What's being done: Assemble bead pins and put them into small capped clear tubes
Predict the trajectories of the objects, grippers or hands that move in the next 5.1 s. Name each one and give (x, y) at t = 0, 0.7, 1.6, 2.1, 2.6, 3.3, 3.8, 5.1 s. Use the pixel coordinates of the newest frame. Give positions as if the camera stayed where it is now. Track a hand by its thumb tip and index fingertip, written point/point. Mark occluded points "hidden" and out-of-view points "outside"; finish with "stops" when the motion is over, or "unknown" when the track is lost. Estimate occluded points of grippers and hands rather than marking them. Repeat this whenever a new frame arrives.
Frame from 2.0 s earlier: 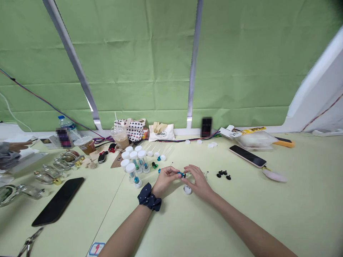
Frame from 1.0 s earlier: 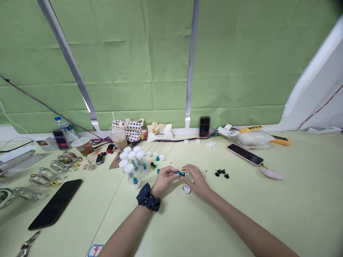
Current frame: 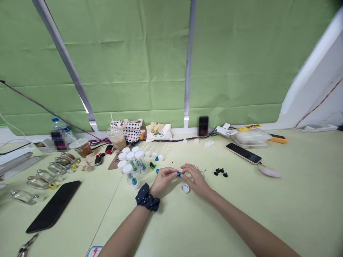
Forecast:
blue bead pin: (179, 174) (180, 175) (181, 176) (187, 171) (194, 166) (193, 161) (186, 167) (174, 171)
clear tube with white base: (163, 153) (163, 153) (163, 153) (163, 153) (166, 150) (181, 172) (182, 170) (178, 165)
left hand: (178, 174)/(179, 172) (178, 174)/(180, 173) (179, 174)/(181, 175) (187, 180)/(187, 180) (168, 153)/(166, 152) (179, 173)/(180, 166) (180, 175)/(182, 167) (177, 173)/(177, 165)
right hand: (183, 176)/(182, 175) (183, 177)/(182, 176) (185, 174)/(182, 172) (187, 175)/(183, 171) (198, 162)/(194, 160) (207, 157)/(201, 156) (199, 160)/(191, 162) (190, 180)/(191, 182)

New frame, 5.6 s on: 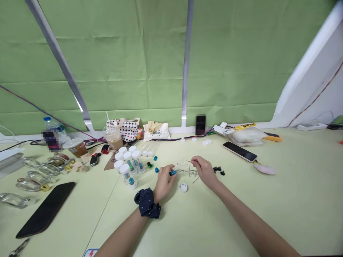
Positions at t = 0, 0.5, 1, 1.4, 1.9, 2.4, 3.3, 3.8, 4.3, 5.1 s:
blue bead pin: (173, 173) (174, 173) (175, 173) (171, 168) (171, 169) (171, 168) hidden hidden hidden (170, 186)
clear tube with white base: (178, 169) (179, 170) (178, 170) (169, 164) (169, 164) (170, 163) (170, 176) (170, 177) (170, 180) (169, 185)
white tube cap: (205, 143) (205, 143) (205, 143) (205, 143) (204, 144) (180, 150) (170, 169) (171, 170) (169, 169) (170, 174)
left hand: (175, 175)/(176, 167) (176, 176)/(177, 168) (177, 176)/(178, 168) (173, 170)/(172, 165) (173, 170)/(172, 165) (172, 169)/(171, 164) (174, 179)/(175, 174) (176, 179)/(174, 178) unknown
right hand: (194, 161)/(192, 164) (194, 162)/(191, 166) (193, 164)/(189, 164) (192, 163)/(190, 163) (204, 146)/(207, 142) (177, 156)/(179, 146) (171, 174)/(165, 172) (175, 173)/(170, 176) (173, 174)/(167, 177) (171, 177)/(163, 168)

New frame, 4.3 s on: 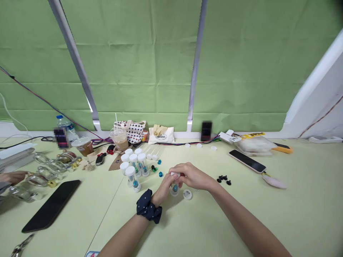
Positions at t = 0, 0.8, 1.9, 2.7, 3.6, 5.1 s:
blue bead pin: hidden (175, 191) (120, 218) (123, 198) (128, 186) (128, 186)
clear tube with white base: (175, 185) (175, 190) (119, 215) (121, 196) (126, 183) (126, 183)
white tube cap: (175, 174) (176, 180) (112, 207) (115, 186) (122, 173) (122, 173)
clear tube with white base: (156, 152) (156, 152) (156, 152) (156, 153) (178, 178) (179, 164)
right hand: (180, 180)/(173, 182) (177, 182)/(169, 173) (158, 194)/(154, 183) (155, 149)/(156, 151) (180, 172)/(179, 172) (201, 167)/(196, 166)

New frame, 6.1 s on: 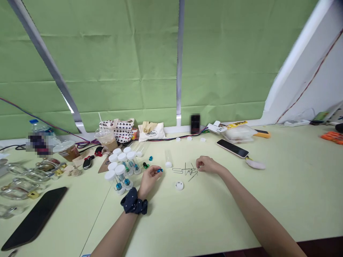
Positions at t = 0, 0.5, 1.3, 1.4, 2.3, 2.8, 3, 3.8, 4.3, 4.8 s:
blue bead: (159, 171) (160, 171) (169, 178) (170, 178) (171, 181) (166, 175) (166, 175) (170, 179) stops
thin metal pin: (196, 169) (194, 167) (173, 168) (173, 168) (172, 172) (164, 166) (164, 167) (168, 171) stops
left hand: (162, 173)/(161, 169) (164, 172)/(164, 170) (172, 181)/(173, 177) (173, 182)/(173, 177) (171, 178)/(175, 177) (166, 172)/(168, 171) (167, 173)/(168, 173) (170, 176)/(170, 176) stops
right hand: (201, 170)/(199, 169) (197, 168)/(196, 170) (178, 167)/(177, 169) (178, 167)/(177, 169) (177, 170)/(175, 172) (181, 182)/(180, 184) (179, 185)/(178, 189) (181, 171)/(180, 172) (179, 170)/(178, 172) (183, 174)/(182, 178)

